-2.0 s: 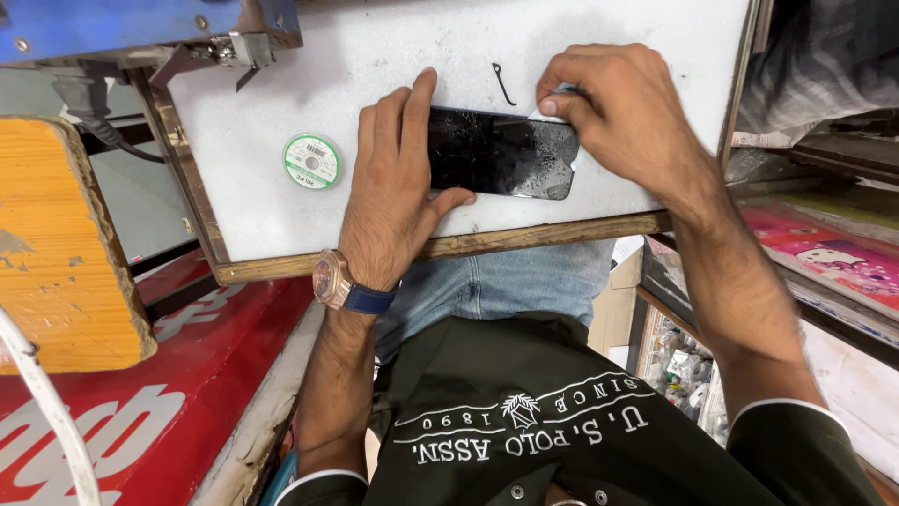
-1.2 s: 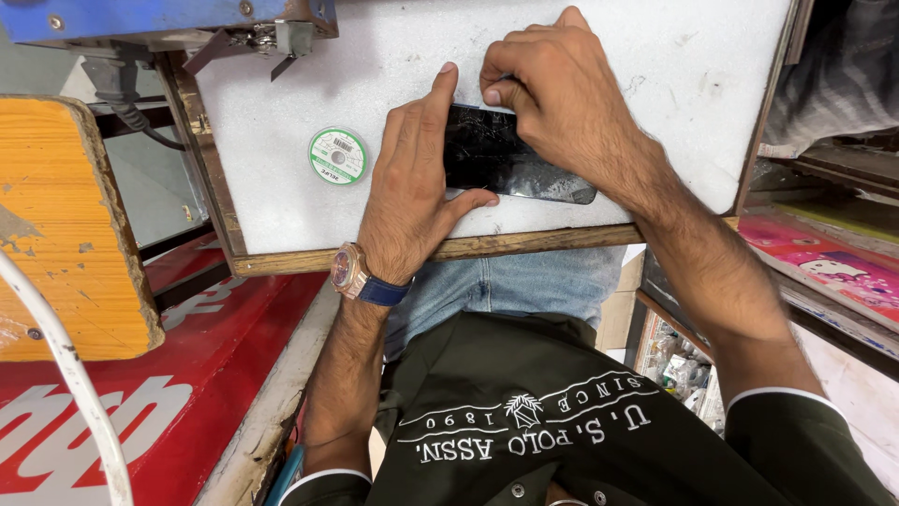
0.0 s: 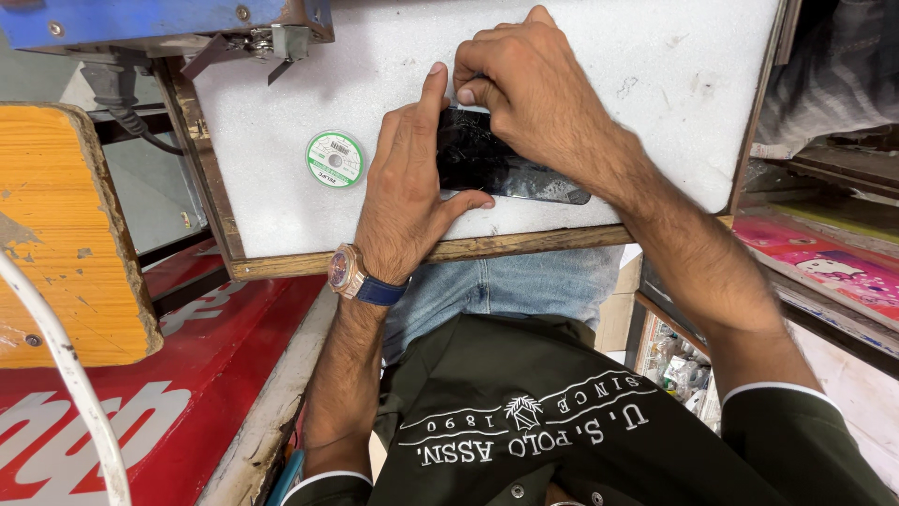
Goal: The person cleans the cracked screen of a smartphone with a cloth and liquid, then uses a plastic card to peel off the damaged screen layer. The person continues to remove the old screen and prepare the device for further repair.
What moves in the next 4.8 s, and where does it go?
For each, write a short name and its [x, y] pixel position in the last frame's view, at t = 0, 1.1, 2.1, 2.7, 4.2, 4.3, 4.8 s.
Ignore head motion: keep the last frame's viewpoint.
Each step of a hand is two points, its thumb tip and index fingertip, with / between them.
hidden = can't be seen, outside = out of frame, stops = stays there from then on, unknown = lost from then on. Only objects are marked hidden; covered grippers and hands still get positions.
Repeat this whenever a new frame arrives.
blue smartphone with cracked screen: [503, 156] [513, 160] [531, 165] [579, 120] [522, 99] [521, 92] [528, 81]
white hydrogel film card: [472, 105] [552, 103] [558, 104] [583, 66] [535, 67] [535, 53] [585, 75]
left hand: [497, 212]/[438, 71] [497, 219]/[440, 77] [503, 210]/[490, 114] [550, 135]/[513, 60] [574, 105]/[453, 76] [573, 106]/[453, 79] [573, 104]/[506, 61]
right hand: [459, 88]/[469, 93] [549, 79]/[516, 74] [612, 123]/[631, 83] [618, 58]/[637, 46] [638, 60]/[647, 60] [640, 61]/[646, 61] [628, 86]/[628, 89]

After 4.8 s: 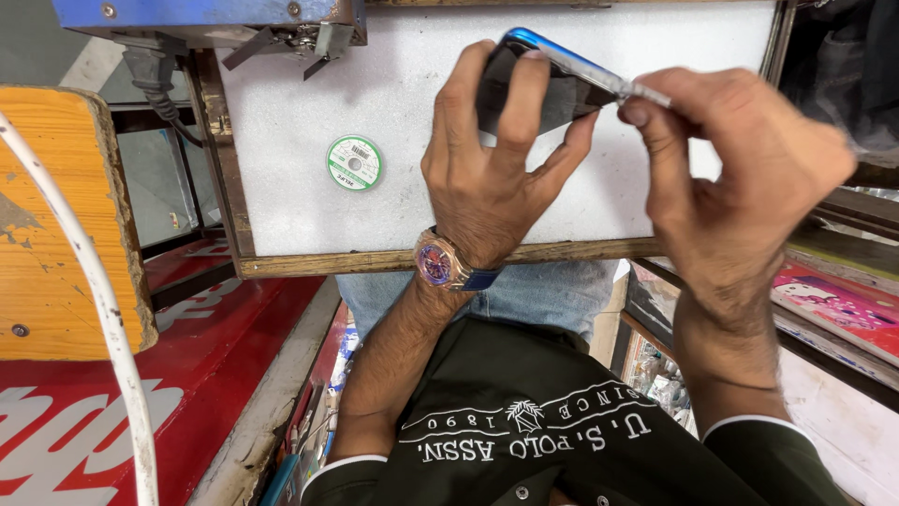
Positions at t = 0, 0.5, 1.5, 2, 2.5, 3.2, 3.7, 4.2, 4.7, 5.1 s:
blue smartphone with cracked screen: [551, 84] [531, 88] [537, 107] [536, 101] [536, 106] [529, 109] [545, 110] [529, 111] [534, 110] [531, 125]
white hydrogel film card: [607, 80] [619, 99] [597, 134] [614, 130] [599, 126] [594, 117] [604, 122] [595, 111] [576, 128] [579, 140]
left hand: [589, 111]/[536, 62] [578, 119]/[549, 67] [576, 135]/[540, 95] [571, 122]/[534, 84] [566, 124]/[534, 88] [563, 128]/[506, 93] [562, 116]/[493, 64] [559, 122]/[477, 69] [558, 122]/[522, 107] [564, 146]/[516, 126]
right hand: [646, 92]/[647, 94] [605, 110]/[614, 97] [640, 139]/[627, 120] [622, 113]/[617, 105] [614, 120]/[622, 120] [586, 127]/[611, 108] [617, 111]/[625, 116] [575, 125]/[600, 98] [603, 125]/[614, 135] [588, 134]/[605, 127]

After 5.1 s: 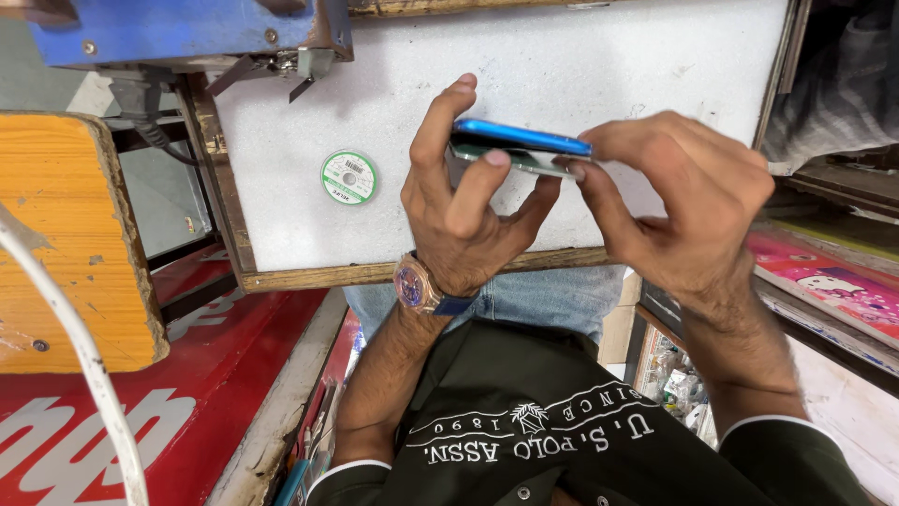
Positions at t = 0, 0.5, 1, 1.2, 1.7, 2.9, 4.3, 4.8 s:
blue smartphone with cracked screen: [520, 146] [511, 178] [519, 175] [517, 176] [519, 182] [535, 164] [530, 139] [509, 145]
white hydrogel film card: [567, 163] [572, 203] [587, 199] [586, 202] [585, 214] [630, 87] stops
left hand: [557, 162]/[501, 152] [564, 187]/[488, 185] [498, 211]/[501, 192] [497, 217]/[501, 194] [504, 232]/[506, 211] [519, 216]/[520, 177] [550, 217]/[443, 58] [460, 219]/[450, 64]
right hand: [577, 155]/[594, 148] [571, 183]/[597, 179] [590, 174]/[613, 170] [586, 177]/[610, 174] [586, 185]/[616, 183] [545, 203]/[560, 179] [581, 234]/[625, 133] [512, 234]/[528, 146]

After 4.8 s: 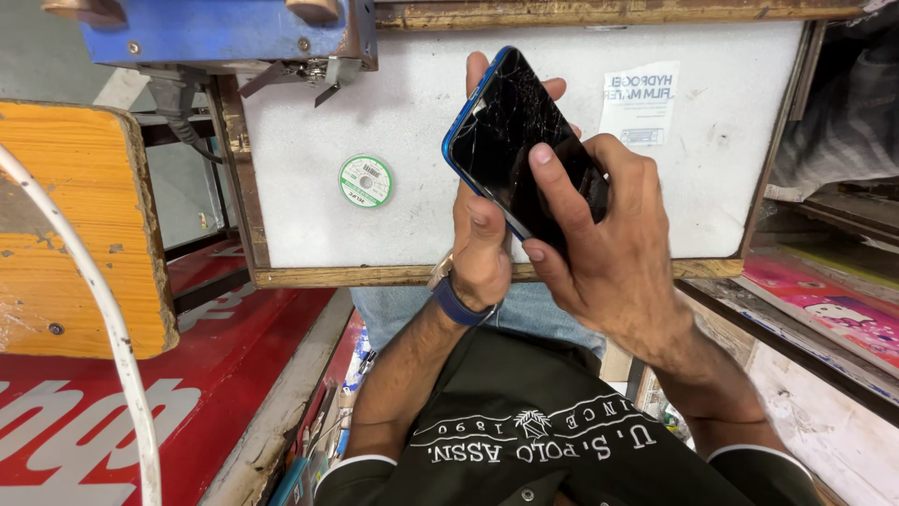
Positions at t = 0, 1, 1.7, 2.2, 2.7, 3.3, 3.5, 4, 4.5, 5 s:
blue smartphone with cracked screen: [525, 152] [522, 166] [515, 168] [506, 166] [498, 163] [486, 155] [485, 154] [532, 200] [536, 214] [543, 215]
left hand: [477, 218]/[473, 74] [466, 220]/[491, 90] [463, 228]/[486, 93] [451, 229]/[472, 87] [433, 229]/[469, 90] [397, 202]/[498, 109] [409, 209]/[516, 117] [453, 190]/[568, 149] [466, 181]/[582, 177] [480, 177]/[581, 196]
right hand: [524, 237]/[543, 153] [518, 259]/[547, 177] [521, 268]/[538, 185] [517, 270]/[532, 187] [510, 272]/[530, 188] [507, 271]/[535, 188] [503, 266]/[538, 182] [573, 124]/[584, 85] [603, 95]/[620, 82] [570, 166]/[575, 134]

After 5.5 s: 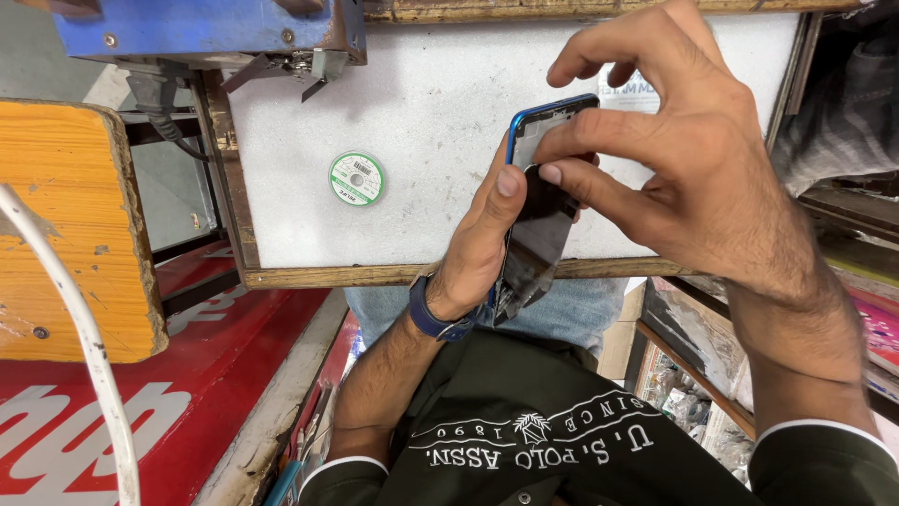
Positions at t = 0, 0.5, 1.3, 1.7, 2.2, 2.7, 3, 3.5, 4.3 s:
left hand: [501, 172]/[559, 131] [504, 171]/[579, 167] [493, 167]/[599, 188] [502, 169]/[594, 205] [510, 169]/[592, 212] [490, 167]/[595, 178] [499, 168]/[597, 204] [494, 168]/[601, 186] [493, 186]/[584, 158]
right hand: [540, 188]/[542, 154] [555, 157]/[567, 136] [829, 101]/[830, 85] [583, 175]/[591, 138] [584, 173]/[596, 148] [627, 151]/[633, 136] [605, 169]/[618, 140] [647, 118]/[659, 119] [671, 144]/[676, 126]

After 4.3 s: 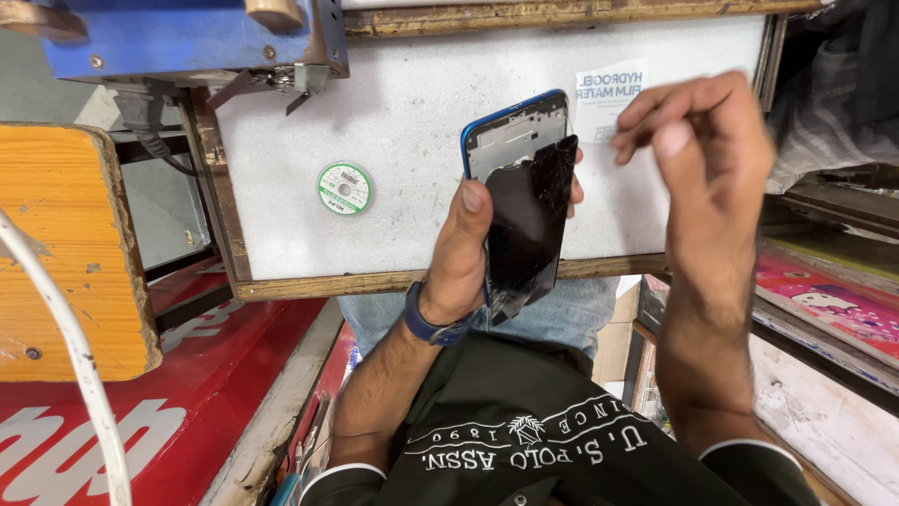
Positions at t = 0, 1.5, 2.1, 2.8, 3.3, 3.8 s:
blue smartphone with cracked screen: [524, 205] [520, 171] [560, 171] [561, 184] [550, 186] [512, 186]
left hand: [469, 193]/[561, 161] [513, 231]/[514, 117] [598, 269]/[508, 139] [609, 290]/[512, 147] [603, 282]/[500, 145] [523, 278]/[477, 126]
right hand: [642, 145]/[646, 126] [652, 125]/[701, 70] [560, 273]/[585, 148] [571, 269]/[597, 150] [569, 272]/[589, 153] [539, 256]/[570, 141]

